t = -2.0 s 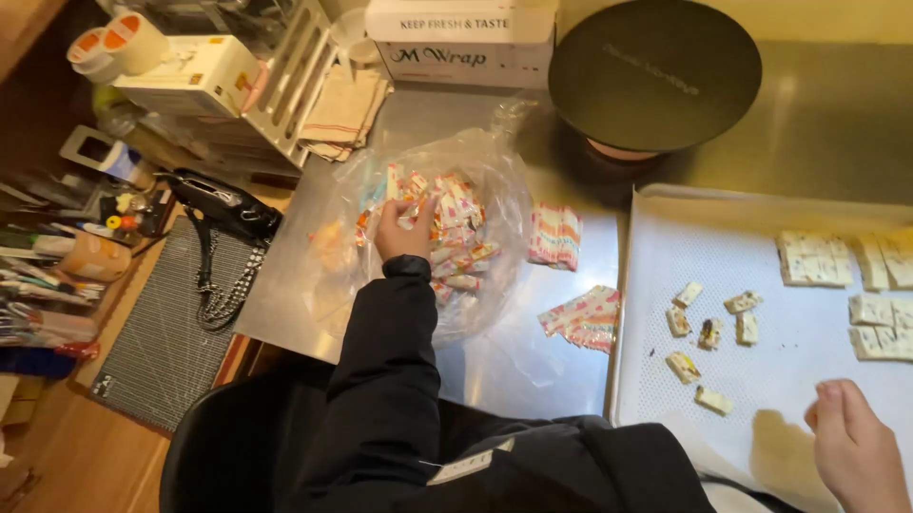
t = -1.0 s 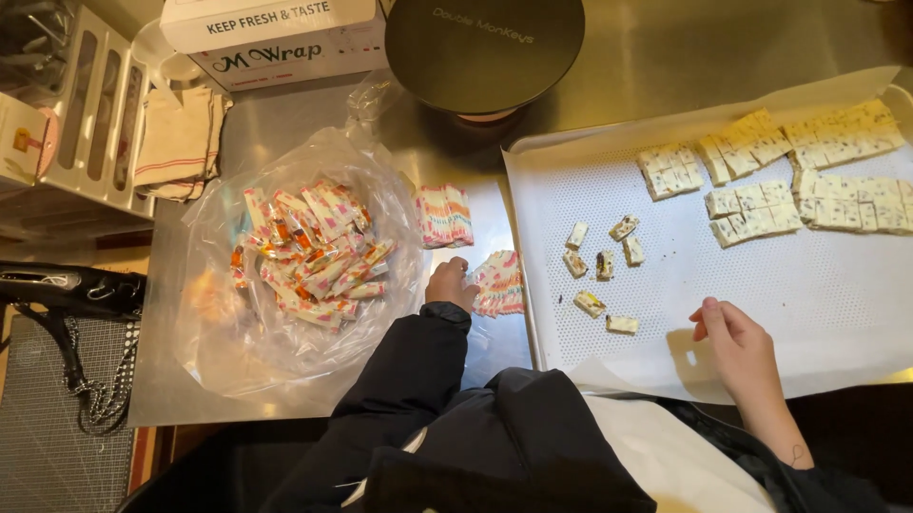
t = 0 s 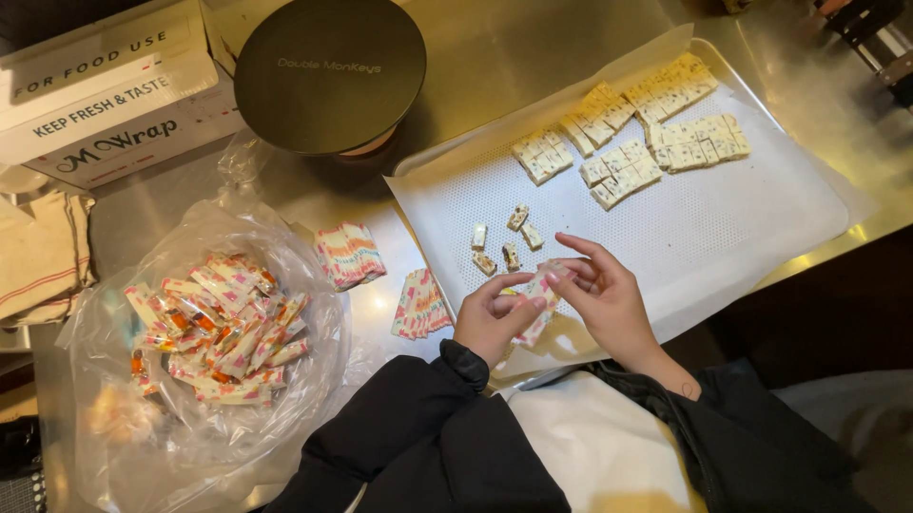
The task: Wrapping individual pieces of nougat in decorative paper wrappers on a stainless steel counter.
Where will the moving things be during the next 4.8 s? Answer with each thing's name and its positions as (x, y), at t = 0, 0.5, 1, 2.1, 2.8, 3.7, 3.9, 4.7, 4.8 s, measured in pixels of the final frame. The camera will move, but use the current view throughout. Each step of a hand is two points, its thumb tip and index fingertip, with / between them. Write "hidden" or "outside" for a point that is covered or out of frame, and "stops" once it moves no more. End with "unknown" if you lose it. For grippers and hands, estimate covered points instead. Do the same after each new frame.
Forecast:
white nougat piece: (539, 307) (539, 307) hidden (537, 305) (559, 276) (552, 294) hidden hidden hidden
pink patterned wrapper: (538, 302) (488, 260) (495, 260) (501, 296) (511, 295) (524, 301) (525, 304) stops
left hand: (546, 302)/(533, 279) (497, 260)/(496, 273) (506, 257)/(499, 288) (488, 298)/(481, 297) (501, 302)/(495, 301) (511, 307)/(508, 304) (518, 312)/(508, 313) (532, 313)/(510, 298) (535, 314)/(510, 300)
right hand: (551, 281)/(559, 231) (542, 297)/(539, 288) (522, 327)/(507, 295) (546, 307)/(540, 281) (571, 286)/(570, 262) (559, 300)/(549, 285) (553, 303)/(540, 286) (560, 299)/(534, 302) (562, 296)/(538, 305)

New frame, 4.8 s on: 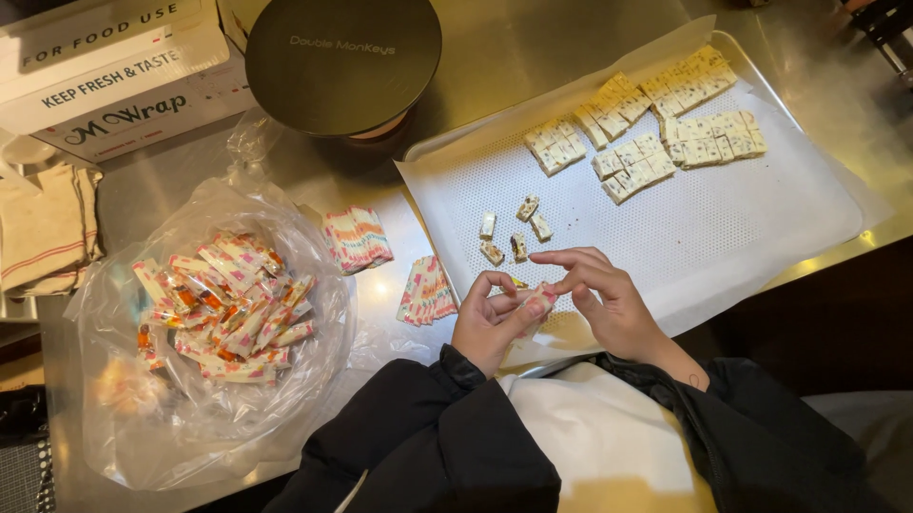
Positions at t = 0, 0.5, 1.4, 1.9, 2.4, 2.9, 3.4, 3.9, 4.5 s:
pink patterned wrapper: (535, 302) (543, 325) (167, 278) hidden hidden hidden hidden hidden hidden
pink patterned wrapper: hidden hidden hidden hidden (405, 288) (401, 288) (393, 296) (397, 296) (513, 246)
left hand: (543, 305)/(518, 291) (540, 328)/(517, 314) (195, 264)/(195, 285) (382, 296)/(374, 287) (413, 308)/(391, 295) (404, 311)/(385, 320) (396, 316)/(380, 313) (398, 313)/(373, 326) (524, 263)/(514, 280)
right hand: (575, 288)/(548, 296) (563, 317)/(554, 332) (615, 239)/(590, 246) (600, 257)/(595, 243) (599, 259)/(595, 250) (602, 257)/(582, 269) (596, 266)/(583, 273) (586, 270)/(575, 277) (530, 300)/(514, 301)

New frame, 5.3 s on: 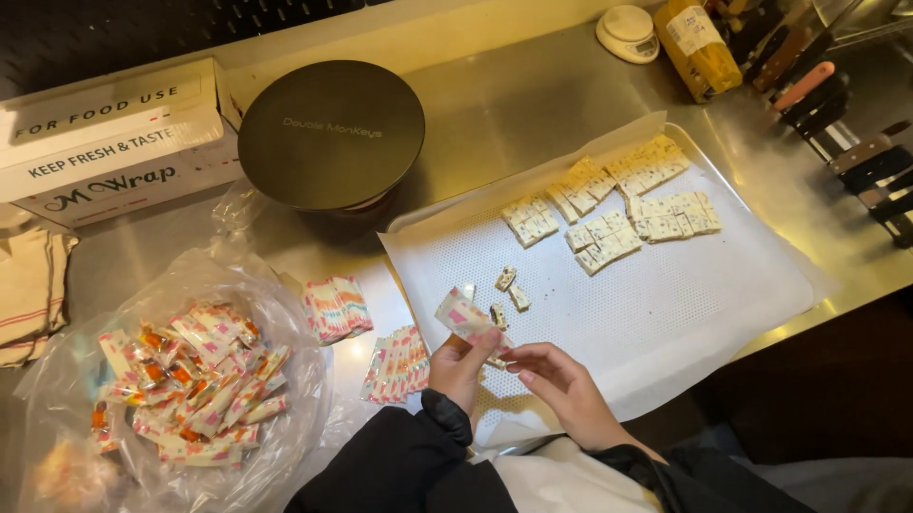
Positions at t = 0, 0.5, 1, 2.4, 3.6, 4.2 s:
white nougat piece: (519, 298) (519, 298) (519, 298) (545, 303) (530, 350) (552, 331)
pink patterned wrapper: (471, 322) (486, 324) (512, 366) (479, 359) (510, 375) (505, 365)
left hand: (494, 332)/(495, 330) (520, 338)/(454, 310) (507, 371)/(500, 372) (478, 367)/(468, 391) (503, 374)/(509, 370) (495, 365)/(497, 362)
right hand: (521, 373)/(507, 358) (514, 389)/(504, 353) (515, 392)/(508, 378) (551, 317)/(553, 300) (554, 350)/(532, 332) (576, 338)/(563, 316)

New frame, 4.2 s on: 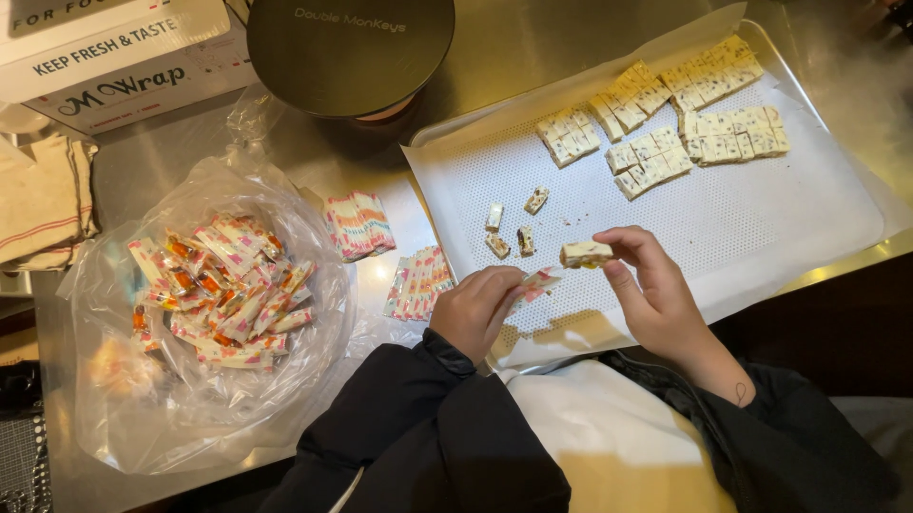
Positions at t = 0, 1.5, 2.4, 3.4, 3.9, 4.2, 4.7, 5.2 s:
white nougat piece: (585, 255) (571, 272) hidden hidden hidden hidden hidden hidden
pink patterned wrapper: (532, 288) (546, 284) (542, 293) (555, 302) (391, 276) (145, 275) hidden hidden
left hand: (521, 287)/(524, 285) (528, 291)/(529, 289) (548, 292)/(524, 269) (563, 306)/(527, 304) (428, 260)/(405, 248) (159, 255)/(157, 256) (414, 296)/(391, 292) (399, 306)/(381, 310)
right hand: (612, 263)/(599, 239) (588, 274)/(570, 264) (574, 290)/(554, 275) (569, 321)/(555, 311) (614, 250)/(610, 243) (611, 242)/(618, 246) (626, 240)/(609, 242) (593, 263)/(589, 249)

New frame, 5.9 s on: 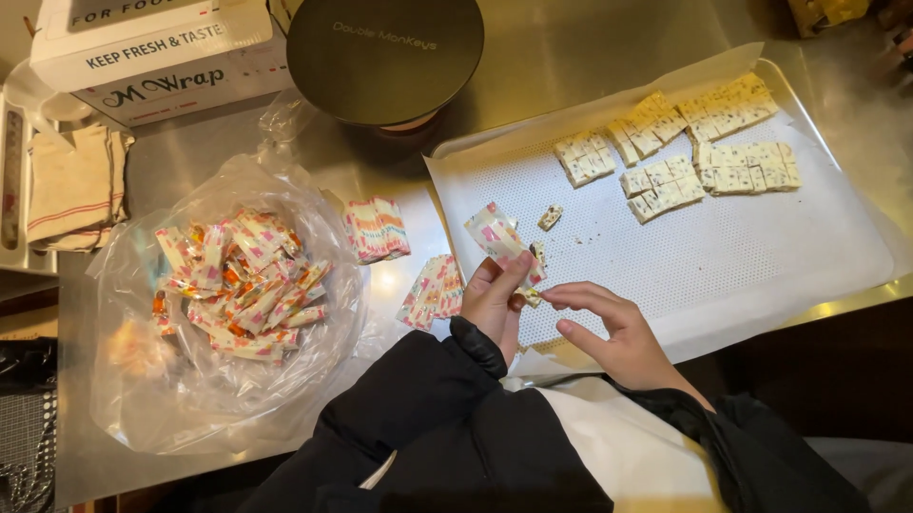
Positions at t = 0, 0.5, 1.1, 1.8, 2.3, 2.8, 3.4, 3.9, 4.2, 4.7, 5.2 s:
speckled nougat piece: (551, 217) (551, 217) (551, 217) (551, 217) (545, 220) (576, 266) (586, 270) (588, 280) (587, 282) (586, 291) hidden
pink patterned wrapper: (501, 242) (536, 260) (550, 304) (532, 303) (516, 297) (522, 295) (532, 293) (549, 290) (550, 290) (557, 296) (562, 305)
left hand: (534, 248)/(506, 274) (574, 289)/(519, 245) (546, 305)/(547, 296) (516, 309)/(519, 305) (497, 303)/(500, 301) (506, 301)/(510, 299) (520, 299)/(521, 296) (534, 299)/(533, 297) (533, 297)/(533, 297) (538, 302)/(537, 302) (549, 310)/(544, 307)
right hand: (557, 324)/(542, 297) (552, 326)/(542, 296) (558, 333)/(537, 317) (556, 328)/(528, 311) (552, 237)/(540, 214) (580, 267)/(581, 265) (593, 287)/(598, 260) (601, 292)/(599, 273) (601, 293)/(598, 280) (596, 299)/(585, 290) (587, 306)/(577, 273)

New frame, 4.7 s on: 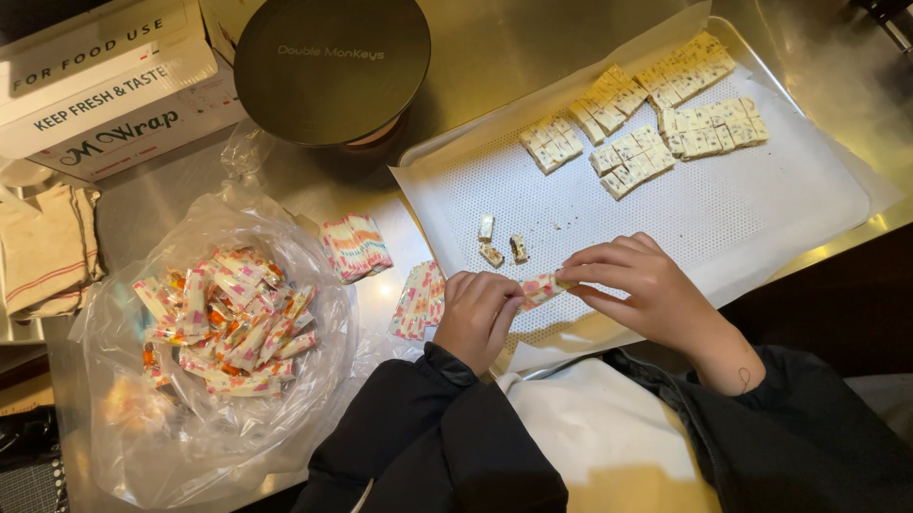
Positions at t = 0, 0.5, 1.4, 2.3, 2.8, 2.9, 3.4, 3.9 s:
pink patterned wrapper: (536, 289) (543, 298) (527, 299) (518, 305) (187, 296) (185, 296) (177, 317) hidden
left hand: (520, 298)/(518, 297) (531, 304)/(526, 302) (535, 306)/(496, 313) (537, 316)/(500, 308) (211, 280)/(195, 311) (209, 283)/(190, 313) (202, 308)/(183, 331) (416, 308)/(399, 303)
right hand: (574, 287)/(562, 280) (567, 295)/(552, 264) (555, 293)/(541, 279) (565, 313)/(537, 312) (602, 265)/(590, 244) (598, 265)/(585, 245) (603, 261)/(604, 259) (607, 261)/(599, 266)

